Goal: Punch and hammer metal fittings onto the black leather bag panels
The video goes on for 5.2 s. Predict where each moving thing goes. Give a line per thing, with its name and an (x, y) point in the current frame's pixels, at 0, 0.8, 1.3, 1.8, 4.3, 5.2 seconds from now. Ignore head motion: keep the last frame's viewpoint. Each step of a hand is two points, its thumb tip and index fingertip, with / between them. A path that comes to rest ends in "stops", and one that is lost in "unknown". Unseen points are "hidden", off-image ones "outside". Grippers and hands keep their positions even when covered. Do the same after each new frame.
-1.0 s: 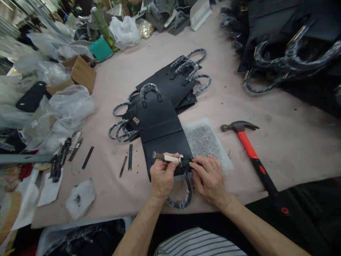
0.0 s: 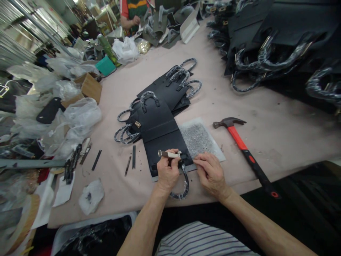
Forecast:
red and black claw hammer: (245, 149) (240, 148) (238, 148) (228, 156) hidden hidden
metal two-prong punch with taped middle: (170, 154) (176, 150) (177, 152) (180, 152) (127, 158) hidden
left hand: (177, 157)/(177, 153) (180, 157)/(182, 152) (180, 158)/(182, 157) (181, 158)/(183, 158) (135, 159)/(138, 158) unknown
right hand: (200, 166)/(193, 164) (239, 154)/(240, 146) (229, 146)/(232, 153) (230, 174)/(247, 178) unknown

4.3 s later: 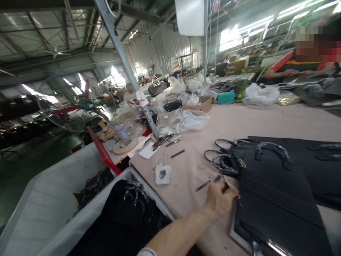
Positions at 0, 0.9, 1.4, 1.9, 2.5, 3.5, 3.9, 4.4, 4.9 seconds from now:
metal two-prong punch with taped middle: (226, 182) hidden hidden hidden (208, 200) (241, 236) (237, 231) (234, 228) (234, 230)
white-wrapped two-prong punch: (175, 137) (175, 137) (177, 139) (196, 149) outside outside outside outside outside

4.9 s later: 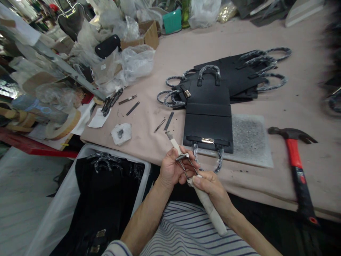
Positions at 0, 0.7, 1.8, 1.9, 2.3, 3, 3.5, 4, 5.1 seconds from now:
right hand: (192, 177)/(197, 191) (194, 176)/(200, 190) (194, 175)/(195, 189) (194, 175)/(195, 189) (193, 175)/(194, 189) (193, 174)/(186, 185) (193, 173)/(186, 185) (193, 172)/(186, 185) (193, 170)/(184, 181)

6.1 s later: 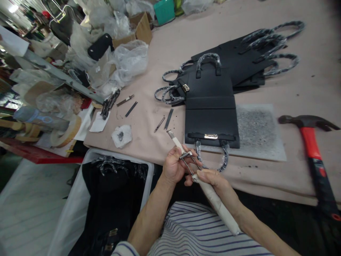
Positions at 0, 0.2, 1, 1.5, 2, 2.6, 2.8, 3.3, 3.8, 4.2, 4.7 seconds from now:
metal two-prong punch with taped middle: (177, 143) (178, 143) (178, 142) (179, 142) (156, 131) (141, 134) stops
white-wrapped two-prong punch: (213, 198) (214, 200) (214, 200) (214, 198) (196, 178) (158, 120) (150, 113) stops
left hand: (182, 146)/(186, 151) (182, 146)/(187, 151) (183, 145)/(187, 151) (183, 142)/(187, 149) (161, 132)/(166, 136) (142, 133)/(149, 137) stops
right hand: (196, 172)/(187, 183) (196, 171)/(188, 183) (197, 171)/(189, 183) (197, 169)/(189, 181) (188, 157)/(184, 171) (152, 113)/(155, 116) (153, 115)/(152, 117) (170, 123)/(165, 124) (167, 131)/(164, 133) (196, 137)/(193, 134) unknown

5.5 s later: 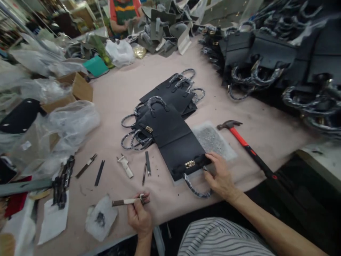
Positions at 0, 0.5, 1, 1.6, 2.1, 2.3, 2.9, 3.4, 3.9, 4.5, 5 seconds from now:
metal two-prong punch with taped middle: (129, 201) (128, 201) (133, 174) stops
flat dark metal punch: (148, 164) (148, 164) (148, 164) (148, 164) (148, 164) (148, 164) (148, 164) (148, 164) (148, 164) (148, 164) (141, 161)
left hand: (136, 198)/(140, 194) (137, 199)/(139, 195) (139, 182)/(139, 183) (183, 170)/(183, 170) (175, 164)/(176, 166) (174, 164)/(175, 161) (182, 165)/(182, 164) (182, 166)/(182, 169) (176, 165)/(177, 166) (150, 167)/(147, 168) (143, 165)/(143, 166)
right hand: (206, 169)/(204, 156) (209, 176)/(207, 172) (207, 172)/(207, 169) (203, 159)/(199, 159) (202, 156)/(200, 157) (201, 154)/(197, 153) (198, 157)/(196, 155) (197, 157)/(196, 156) (198, 158)/(196, 154) (191, 174)/(187, 173) (190, 174)/(185, 169)

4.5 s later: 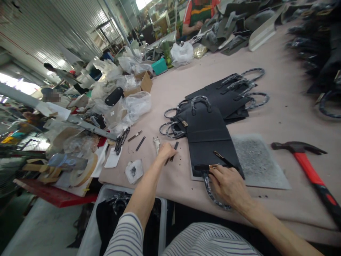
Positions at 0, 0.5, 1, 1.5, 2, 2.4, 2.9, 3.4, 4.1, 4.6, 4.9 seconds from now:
flat dark metal punch: (175, 149) (170, 146) (174, 150) (186, 156) (208, 164) hidden hidden hidden (193, 157) (195, 163) (197, 163)
left hand: (175, 153)/(173, 152) (171, 149)/(170, 149) (177, 150)/(175, 149) (192, 159)/(190, 159) (210, 172)/(206, 167) (201, 171)/(207, 170) (196, 170)/(202, 173) (191, 173)/(203, 177) (204, 160)/(199, 158) (202, 165)/(202, 162) (205, 165)/(204, 162)
right hand: (211, 173)/(208, 172) (210, 174)/(207, 168) (209, 173)/(206, 166) (217, 167)/(216, 167) (227, 164)/(225, 161) (227, 165)/(226, 163) (245, 175)/(227, 173) (242, 180)/(223, 173) (238, 173)/(230, 163) stops

